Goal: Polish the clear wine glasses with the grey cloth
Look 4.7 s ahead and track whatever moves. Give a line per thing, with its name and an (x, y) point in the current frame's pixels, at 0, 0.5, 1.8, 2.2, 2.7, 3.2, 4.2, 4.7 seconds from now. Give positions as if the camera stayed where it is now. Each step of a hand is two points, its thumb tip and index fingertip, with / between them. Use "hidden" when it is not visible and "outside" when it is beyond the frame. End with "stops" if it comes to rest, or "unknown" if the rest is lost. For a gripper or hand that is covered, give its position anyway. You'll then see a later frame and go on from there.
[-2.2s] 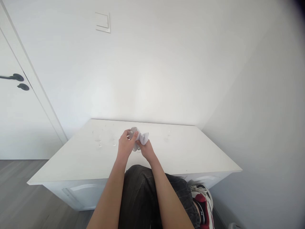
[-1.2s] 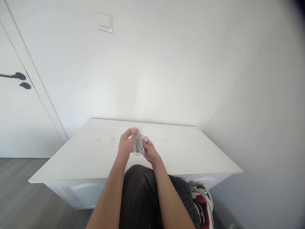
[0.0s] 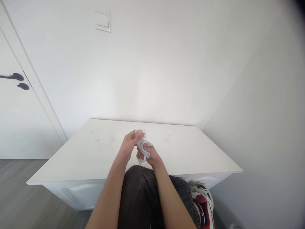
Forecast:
grey cloth: (143, 149) (140, 145) hidden (144, 143) (150, 149) (146, 145) (159, 153) (157, 160)
clear wine glass: (140, 139) (136, 138) (139, 136) (135, 136) (145, 139) (136, 136) (154, 144) (158, 142)
left hand: (143, 133)/(143, 133) (139, 131)/(139, 131) (145, 134)/(140, 130) (142, 132)/(136, 128) (151, 141)/(149, 134) (143, 133)/(138, 130) (160, 147)/(156, 141) (164, 143)/(159, 136)

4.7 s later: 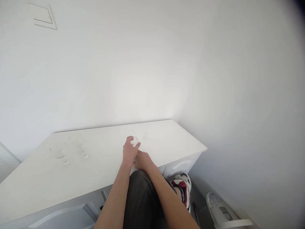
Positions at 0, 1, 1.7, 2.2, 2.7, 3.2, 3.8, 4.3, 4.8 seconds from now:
grey cloth: (135, 161) (145, 146) (146, 145) (147, 146) (149, 149) (148, 152) (147, 156) (141, 157) (137, 152)
clear wine glass: (135, 143) (150, 135) stops
clear wine glass: (82, 148) (82, 148) (82, 148) (82, 148) (81, 149) (104, 138) (126, 136) stops
left hand: (139, 143)/(134, 137) (138, 140)/(134, 142) (93, 167)/(90, 174) (76, 160)/(77, 159) (78, 153)/(85, 150) (100, 137)/(108, 135) (121, 130)/(125, 133) (122, 131)/(126, 134) (119, 129)/(124, 133)
right hand: (133, 162)/(132, 156) (143, 149)/(145, 145) (144, 149)/(145, 145) (144, 149)/(146, 144) (146, 153)/(148, 145) (147, 153)/(148, 149) (146, 155)/(147, 157) (140, 158)/(140, 157) (136, 153)/(135, 151)

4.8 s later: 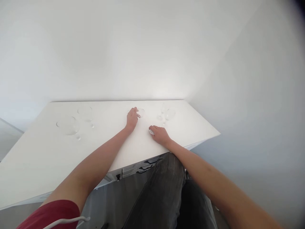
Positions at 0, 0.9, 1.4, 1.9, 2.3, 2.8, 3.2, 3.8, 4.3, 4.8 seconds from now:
grey cloth: (152, 132) (138, 114) (135, 112) (135, 111) (131, 112) (134, 109) (135, 109) stops
clear wine glass: (140, 113) (128, 110) (126, 110) (130, 110) (128, 110) (130, 109) (132, 107) stops
left hand: (134, 105)/(139, 110) (128, 106)/(130, 107) (123, 106)/(127, 106) (129, 106)/(132, 108) (125, 104)/(128, 109) (129, 105)/(127, 103) (131, 105)/(129, 102) (129, 104)/(129, 104) (131, 105)/(130, 104) (135, 107)/(132, 105)
right hand: (152, 133)/(149, 130) (138, 113)/(142, 112) (135, 112)/(134, 109) (137, 109)/(137, 109) (130, 119)/(128, 110) (133, 111)/(132, 107) (138, 106)/(136, 110) (133, 112)/(133, 108) (137, 108)/(135, 107) (140, 104)/(139, 108)

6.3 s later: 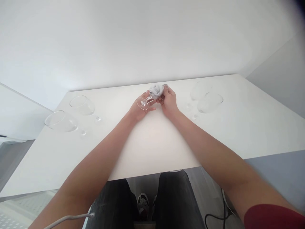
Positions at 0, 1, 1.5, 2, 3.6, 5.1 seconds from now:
grey cloth: (158, 91) (149, 88) (144, 90) (148, 92) (158, 91) hidden
clear wine glass: (155, 94) (134, 89) (128, 89) (126, 90) (156, 93) (157, 92)
left hand: (150, 89)/(153, 92) (149, 90)/(143, 89) (142, 88)/(138, 92) (138, 88)/(133, 94) (152, 92)/(156, 95) (156, 92)/(154, 98)
right hand: (166, 81)/(161, 90) (154, 90)/(158, 93) (149, 93)/(147, 90) (161, 84)/(160, 91) (163, 81)/(155, 88) unknown

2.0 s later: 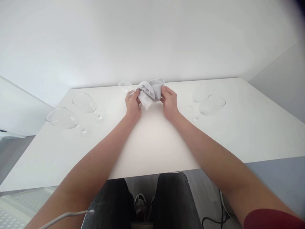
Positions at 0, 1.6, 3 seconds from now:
grey cloth: (150, 92) (160, 91) hidden
clear wine glass: (128, 90) (158, 94) (159, 92)
left hand: (140, 88)/(135, 93) (154, 92)/(157, 96) (158, 93)/(155, 99)
right hand: (163, 84)/(162, 92) (166, 82)/(157, 88) unknown

